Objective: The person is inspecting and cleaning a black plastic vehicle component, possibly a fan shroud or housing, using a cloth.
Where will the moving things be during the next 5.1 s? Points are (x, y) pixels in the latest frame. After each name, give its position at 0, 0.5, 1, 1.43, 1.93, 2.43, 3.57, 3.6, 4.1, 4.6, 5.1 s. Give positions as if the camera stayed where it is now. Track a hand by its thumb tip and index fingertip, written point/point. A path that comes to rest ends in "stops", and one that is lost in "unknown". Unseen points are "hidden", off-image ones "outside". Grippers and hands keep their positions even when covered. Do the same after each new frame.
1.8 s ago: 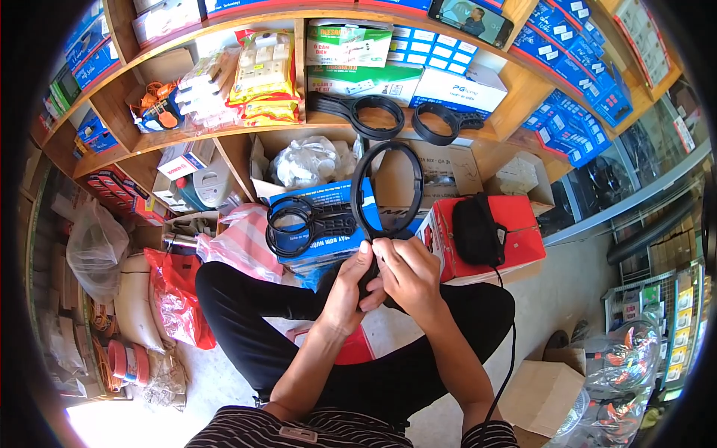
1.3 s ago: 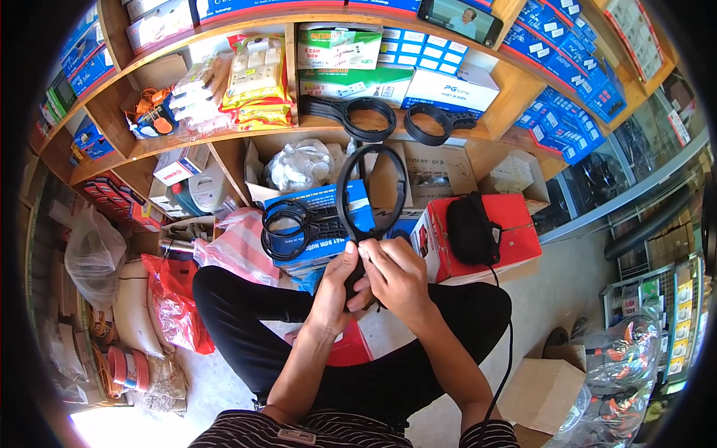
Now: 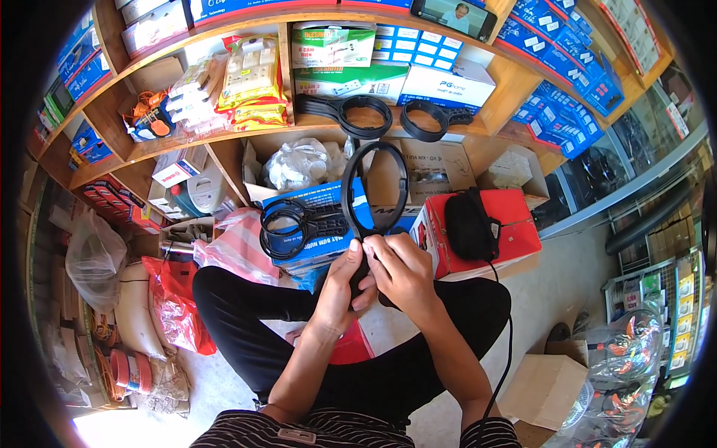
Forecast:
thick black ring filter wrench: (371, 220) (377, 222) (371, 225) (379, 222) (366, 219) (351, 215) (360, 211) (363, 212) (375, 217) stops
black cloth: (389, 299) (389, 302) (388, 303) (390, 298) (386, 298) (379, 295) (386, 285) stops
left hand: (349, 240)/(373, 265) (356, 245)/(378, 267) (350, 244)/(371, 266) (359, 244)/(381, 267) (359, 247)/(380, 254) (348, 245)/(369, 243) (330, 242)/(375, 257) (332, 242)/(376, 258) (344, 247)/(383, 264) (346, 246)/(375, 280) (346, 252)/(381, 274)
right hand: (371, 254)/(371, 239) (375, 249)/(375, 235) (368, 255)/(368, 242) (377, 248)/(378, 235) (374, 251)/(376, 240) (366, 259)/(366, 248) (387, 241)/(391, 232) (389, 240)/(392, 231) (393, 242)/(397, 234) (386, 244)/(389, 236) (396, 249)/(398, 244)

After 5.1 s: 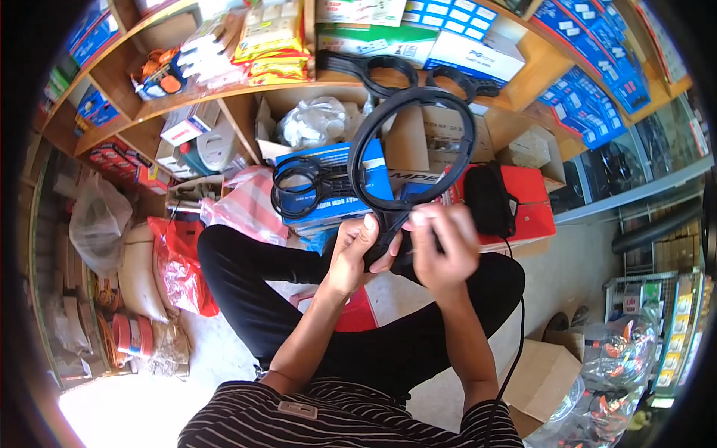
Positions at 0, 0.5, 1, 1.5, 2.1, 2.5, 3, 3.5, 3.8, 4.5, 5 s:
thick black ring filter wrench: (400, 179) (432, 210) (416, 201) (415, 190) (394, 198) (414, 243) (392, 230) (188, 167) (287, 193) (363, 230) (262, 174)
black cloth: (408, 253) (404, 256) (405, 261) (406, 257) (386, 281) (364, 284) (350, 278) (341, 275) (365, 269) (334, 259) (376, 266)
left hand: (365, 214)/(399, 240) (379, 239)/(399, 227) (364, 230)/(375, 258) (373, 226)/(395, 252) (343, 254)/(357, 210) (359, 285)/(371, 238) (326, 262)/(366, 238) (219, 208)/(256, 188) (255, 257)/(319, 230) (303, 254)/(343, 221) (256, 239)/(307, 201)
right hand: (419, 214)/(422, 209) (413, 218)/(416, 206) (412, 230)/(397, 214) (413, 232)/(409, 216) (417, 240)/(424, 222) (391, 235)/(401, 213) (369, 231)/(374, 211) (357, 255)/(361, 249) (382, 238)/(389, 220) (348, 217)/(352, 201) (382, 233)/(385, 231)

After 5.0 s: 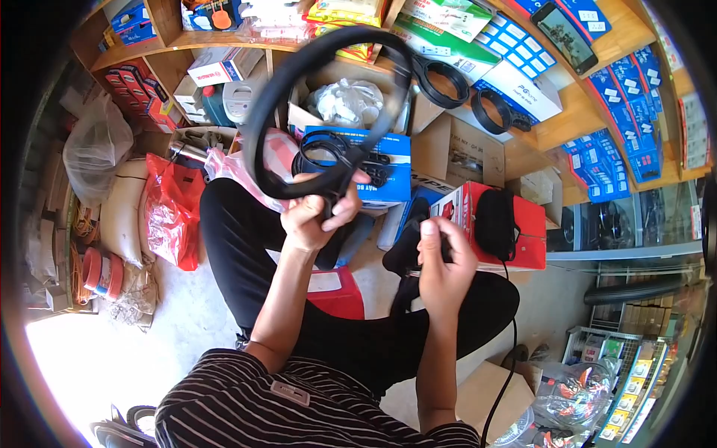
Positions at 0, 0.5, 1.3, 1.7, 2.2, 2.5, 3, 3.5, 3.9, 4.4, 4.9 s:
thick black ring filter wrench: (330, 137) (421, 168) (355, 163) (349, 174) (344, 173) (371, 193) (371, 190) (367, 198) (415, 175) (390, 154) (391, 184)
black cloth: (410, 258) (412, 254) (364, 261) (402, 244) (348, 281) (382, 254) (396, 284) (400, 244) (387, 254) (384, 239) (384, 251)
left hand: (310, 203)/(364, 177) (363, 199)/(409, 222) (337, 165)/(368, 182) (311, 162)/(340, 202) (327, 169)/(352, 206) (363, 188)/(372, 221) (358, 167)/(347, 212) (297, 207)/(359, 180) (269, 162)/(331, 212) (301, 160)/(323, 222) (321, 164)/(330, 224)
right hand: (425, 228)/(425, 227) (467, 201)/(479, 168) (397, 208)/(386, 211) (400, 202)/(414, 200) (368, 247)/(368, 243) (386, 220)/(397, 221) (420, 239)/(440, 212) (429, 229)/(433, 221) (428, 213)/(426, 201) (427, 213)/(437, 208) (419, 227)/(427, 229)

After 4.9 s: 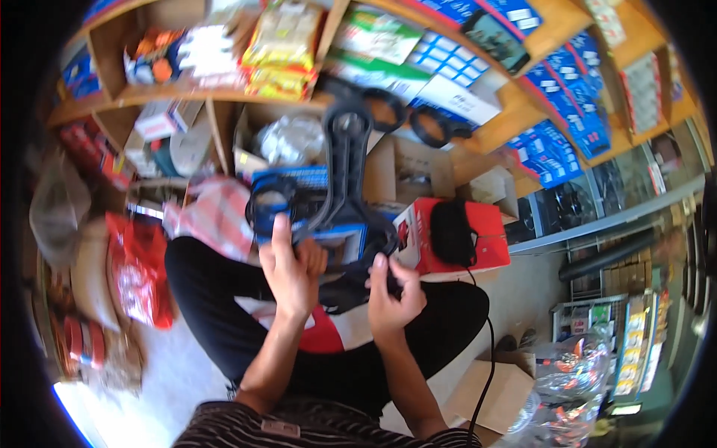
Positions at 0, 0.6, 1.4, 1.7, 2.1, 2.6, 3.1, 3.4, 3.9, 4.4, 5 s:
thick black ring filter wrench: (345, 224) (387, 214) (393, 224) (395, 236) (380, 248) (462, 253) (402, 209) (410, 210) (464, 128) (441, 125) (445, 122)
black cloth: (350, 287) (368, 293) (395, 286) (391, 287) (373, 302) (410, 270) (415, 275) (390, 297) (461, 203) (428, 190) (435, 191)
left hand: (275, 217)/(294, 272) (331, 229)/(337, 282) (349, 222)/(343, 276) (363, 236)/(353, 285) (373, 243)/(388, 278) (428, 321)/(434, 300) (319, 221)/(341, 209) (325, 214)/(348, 205) (216, 204)/(227, 203) (194, 258)/(196, 262) (193, 258)/(196, 262)
right hand: (379, 259)/(387, 259) (382, 257)/(388, 252) (392, 270)/(384, 259) (377, 267)/(378, 244) (360, 280)/(384, 237) (428, 249)/(448, 232) (431, 245)/(452, 229) (401, 247)/(386, 246) (477, 144)/(466, 155) (455, 134)/(449, 148) (432, 150)/(452, 150)

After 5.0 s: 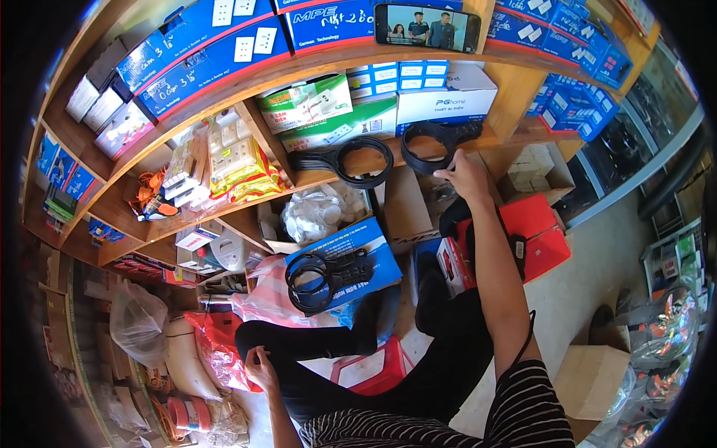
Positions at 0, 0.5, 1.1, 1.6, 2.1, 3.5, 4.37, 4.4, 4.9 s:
thin ribbed black ring filter wrench: (320, 273) (320, 273) (319, 285) (311, 261) (318, 278) (389, 316) (380, 276) (375, 276) (329, 283)
black cloth: (456, 215) (470, 225) (421, 266) (415, 282) (409, 354) (442, 312) (429, 321) (428, 323) (404, 333)
left hand: (258, 348)/(262, 349) (279, 330)/(277, 328) (305, 279)/(305, 277) (290, 295)/(298, 293) (306, 322)/(305, 312) (330, 321)/(382, 330) (362, 311)/(376, 295) (356, 310)/(368, 291) (348, 317)/(345, 298)
right hand: (434, 174)/(458, 161) (458, 190)/(465, 193) (435, 191)/(438, 206) (445, 237)/(428, 229) (386, 284)/(376, 284) (433, 269)/(435, 264) (437, 269)/(432, 247) (436, 270)/(435, 247) (399, 306)/(404, 284)

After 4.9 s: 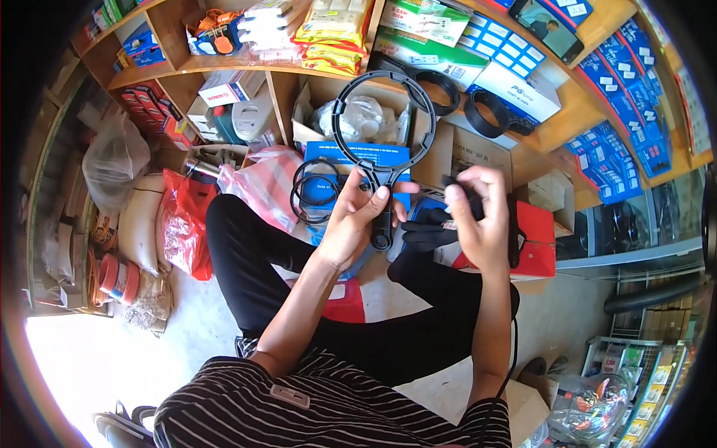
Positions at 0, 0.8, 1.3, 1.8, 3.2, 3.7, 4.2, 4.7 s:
thin ribbed black ring filter wrench: (384, 146) (374, 142) (383, 142) (395, 170) (414, 198) (416, 212) (428, 204) (424, 196)
black cloth: (437, 224) (411, 227) (402, 232) (420, 227) (453, 223) (450, 223) (448, 224) (439, 213)
left hand: (388, 185)/(389, 170) (393, 195)/(379, 170) (391, 189)/(383, 171) (374, 183)/(392, 192) (394, 202)/(404, 210) (381, 190)/(418, 210) (395, 204)/(422, 219) (398, 209)/(416, 231)
right hand: (449, 191)/(459, 176) (404, 212)/(410, 195) (409, 207)/(415, 195) (446, 179)/(450, 174) (467, 177)/(471, 168) (470, 170)/(475, 164) (491, 167)/(491, 162) (469, 167)/(491, 138)

